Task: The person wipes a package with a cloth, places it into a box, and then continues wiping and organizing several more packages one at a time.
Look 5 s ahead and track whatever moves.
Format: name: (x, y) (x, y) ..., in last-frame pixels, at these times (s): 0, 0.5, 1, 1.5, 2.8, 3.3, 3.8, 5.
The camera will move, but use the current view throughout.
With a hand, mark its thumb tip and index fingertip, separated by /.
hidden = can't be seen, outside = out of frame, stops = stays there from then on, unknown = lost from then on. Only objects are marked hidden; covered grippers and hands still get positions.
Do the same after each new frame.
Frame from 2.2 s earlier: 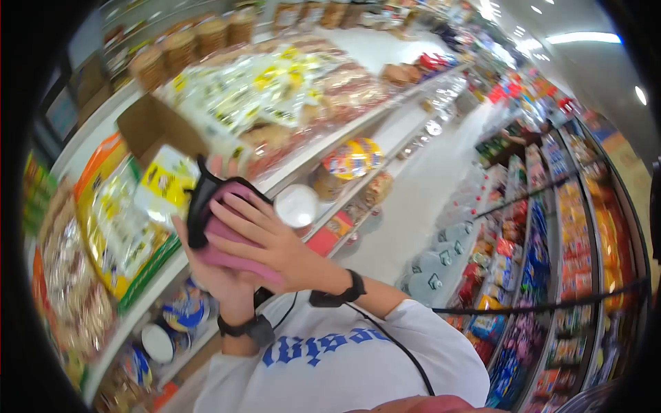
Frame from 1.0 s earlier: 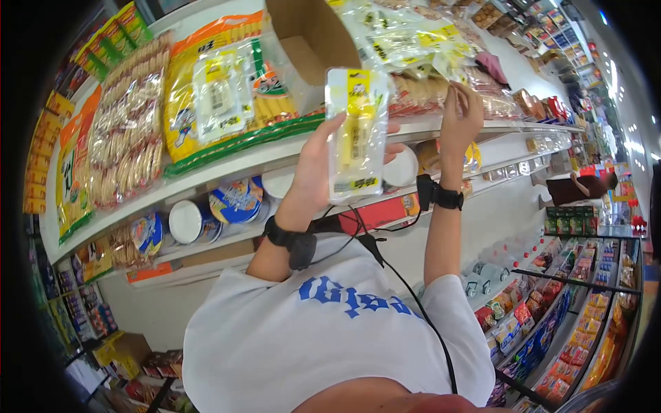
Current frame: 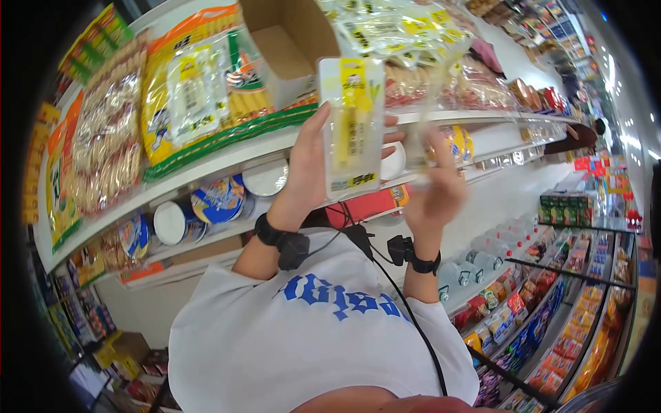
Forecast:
stack of yellow and white snack packets: (352, 126) (332, 121) (327, 128) (342, 133) (306, 126) (310, 119) (312, 123) (329, 130)
yellow and white snack packet: (434, 108) (333, 118) (328, 127) (343, 132) hidden hidden hidden hidden
yellow and white snack packet: hidden hidden hidden (432, 50) (311, 124) hidden hidden hidden
yellow and white snack packet: hidden hidden hidden hidden (357, 60) (321, 121) (317, 123) (332, 128)
left hand: (322, 102)/(376, 101) (334, 118)/(363, 108) (336, 116)/(351, 102) (328, 108)/(369, 112) (302, 115)/(328, 104) (294, 112)/(331, 93) (318, 117)/(332, 94) (313, 108)/(352, 108)
right hand: (412, 167)/(421, 161) (353, 200)/(347, 180) (393, 57)/(389, 23) (445, 78)/(451, 64) (353, 69)/(368, 49) (350, 171)/(354, 153) (361, 181)/(369, 140) (411, 142)/(416, 116)

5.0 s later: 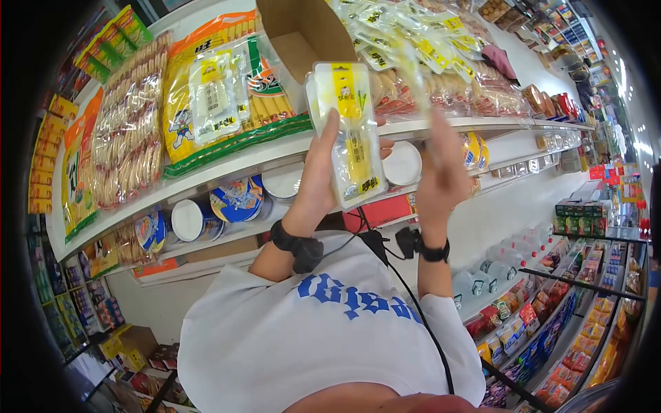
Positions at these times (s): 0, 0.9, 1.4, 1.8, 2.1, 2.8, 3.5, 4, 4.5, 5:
stack of yellow and white snack packets: (347, 134) (347, 137) (337, 133) (335, 131) (326, 122) (330, 127) (374, 151) (398, 185) (395, 185) (389, 174)
yellow and white snack packet: (415, 85) (353, 134) (343, 131) (341, 128) hidden hidden hidden hidden hidden hidden
yellow and white snack packet: hidden hidden (423, 42) (434, 73) (361, 133) (335, 123) (442, 186) (407, 175) (400, 180) (392, 171)
left hand: (331, 112)/(368, 113) (353, 141)/(366, 116) (349, 141)/(360, 113) (345, 134)/(357, 109) (326, 116)/(348, 106) (338, 124)/(347, 109) (370, 128)/(398, 136) (408, 185)/(420, 176) (406, 177)/(418, 177) (397, 173)/(404, 164)
right hand: (425, 146)/(430, 121) (352, 222)/(363, 165) (417, 105)/(422, 84) (436, 101)/(447, 81) (373, 171)/(358, 150) (351, 180)/(392, 123) (488, 164)/(494, 143) (436, 130)/(447, 103) (412, 143)/(414, 120) (409, 137)/(415, 108)

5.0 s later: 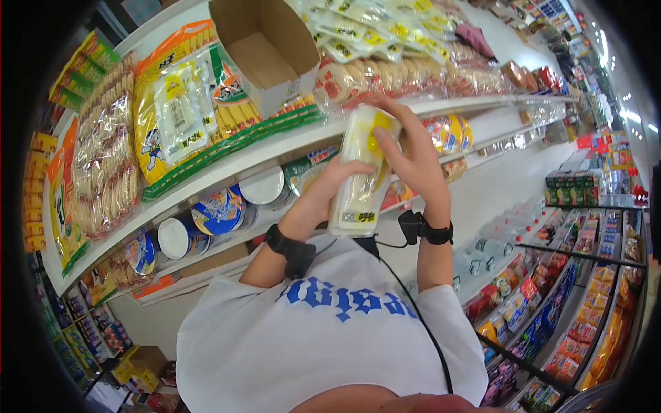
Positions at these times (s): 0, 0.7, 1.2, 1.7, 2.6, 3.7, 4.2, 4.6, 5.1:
stack of yellow and white snack packets: (364, 170) (344, 153) (353, 166) (364, 169) (357, 160) (356, 169) (348, 156) stops
yellow and white snack packet: (365, 168) (344, 152) hidden hidden hidden hidden hidden hidden hidden
yellow and white snack packet: hidden (407, 52) (417, 153) (372, 160) (362, 150) hidden hidden hidden hidden
yellow and white snack packet: hidden hidden hidden hidden (443, 111) (380, 157) (379, 138) (429, 131) (448, 149)
left hand: (372, 168)/(381, 158) (346, 142)/(366, 130) (347, 133)/(371, 135) (366, 172)/(389, 159) (354, 155)/(382, 147) (356, 157)/(384, 147) (348, 135)/(360, 128) (341, 140)/(370, 129) (342, 145)/(370, 132)
right hand: (380, 130)/(385, 98) (446, 92)/(443, 64) (451, 144)/(464, 146) (412, 113)/(393, 105) (454, 120)/(464, 103) (417, 112)/(404, 97) (379, 163)/(393, 129) (429, 154)/(441, 124) (456, 154)/(409, 126)

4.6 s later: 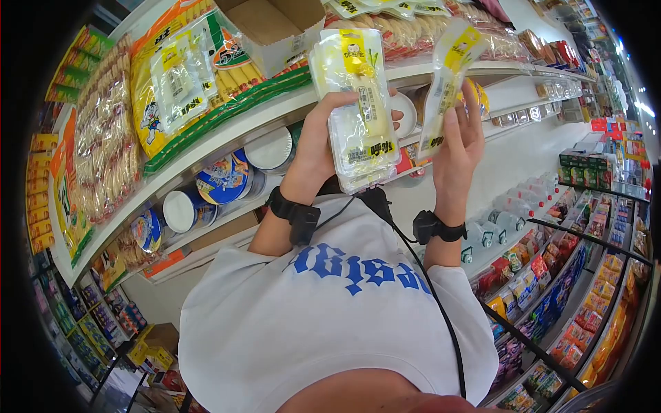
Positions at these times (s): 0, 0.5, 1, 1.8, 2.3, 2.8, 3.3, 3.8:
stack of yellow and white snack packets: (357, 109) (359, 111) (353, 103) (349, 108) (348, 108) (360, 116) (382, 131) (385, 126)
yellow and white snack packet: (447, 88) (468, 108) (371, 100) (355, 101) (355, 100) hidden hidden hidden
yellow and white snack packet: hidden hidden hidden outside (410, 16) (468, 96) (457, 122) (411, 150)
left hand: (351, 93)/(383, 84) (353, 100)/(383, 88) (364, 91)/(366, 75) (348, 106)/(360, 79) (346, 105)/(365, 85) (362, 114)/(373, 94) (382, 132)/(395, 115) (391, 121)/(400, 110)
right hand: (448, 111)/(460, 82) (478, 114)/(426, 82) (382, 122)/(401, 86) (395, 21)/outside (451, 30)/(461, 21) (524, 95)/(515, 76) (501, 103)/(465, 75) (445, 105)/(441, 95)

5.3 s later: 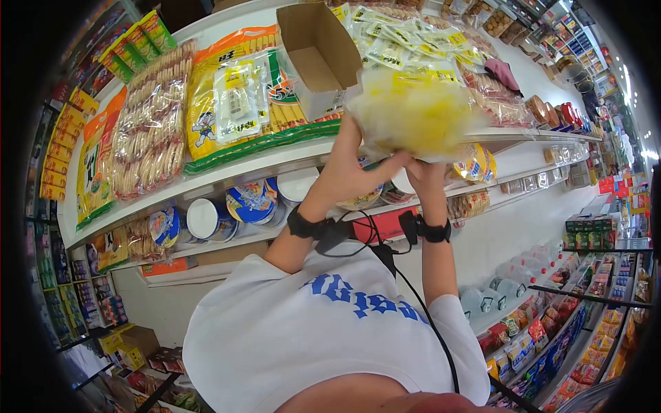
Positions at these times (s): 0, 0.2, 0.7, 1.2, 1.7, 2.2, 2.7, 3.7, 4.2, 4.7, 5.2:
stack of yellow and white snack packets: (411, 116) (407, 98) (399, 114) (380, 74) (360, 21) (310, 43) (304, 53) (310, 57) (308, 53) (308, 61) (304, 52)
yellow and white snack packet: (415, 78) (415, 78) (415, 78) (415, 78) (415, 78) (415, 78) (415, 78) (415, 78) (415, 78) (415, 78) (440, 63)
left hand: (408, 165)/(376, 95) (411, 149)/(374, 78) (400, 149)/(378, 93) (393, 133)/(364, 78) (314, 72)/(286, 49) (315, 81)/(297, 53) (311, 62)/(301, 40) (303, 52)/(293, 33) (320, 56)/(319, 33) (321, 68)/(317, 55) (320, 68)/(316, 55)
right hand: (389, 153)/(399, 126) (381, 135)/(392, 108) (384, 144)/(400, 114) (365, 141)/(384, 96) (340, 51)/(378, 20) (309, 73)/(329, 58) (320, 60)/(324, 54) (308, 83)/(323, 66) (317, 83)/(332, 79) (411, 93)/(410, 80) (440, 79)/(449, 78)

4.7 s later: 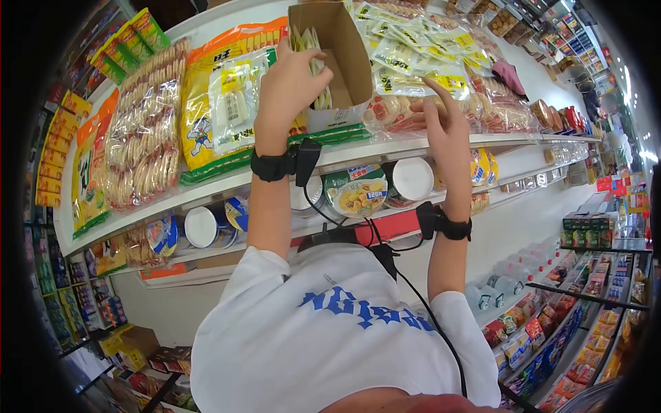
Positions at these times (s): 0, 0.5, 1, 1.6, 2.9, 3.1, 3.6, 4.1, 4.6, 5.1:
stack of yellow and white snack packets: (311, 64) (307, 54) (306, 47) (312, 47) (314, 60) (314, 60) (317, 63) stops
yellow and white snack packet: (421, 84) (453, 71) (331, 28) (328, 63) hidden hidden hidden hidden hidden hidden
yellow and white snack packet: hidden hidden hidden (401, 59) (362, 34) (338, 51) (331, 64) hidden hidden hidden
yellow and white snack packet: hidden hidden hidden hidden hidden hidden hidden (403, 63) (411, 67) (432, 69)
right hand: (423, 102)/(422, 88) (453, 88)/(461, 86) (344, 53)/(342, 37) (338, 73)/(340, 46) (356, 69)/(356, 56) (357, 75)/(350, 57) (343, 74)/(354, 75) (401, 55)/(412, 37) (406, 86)/(408, 75) (466, 53)/(450, 46)

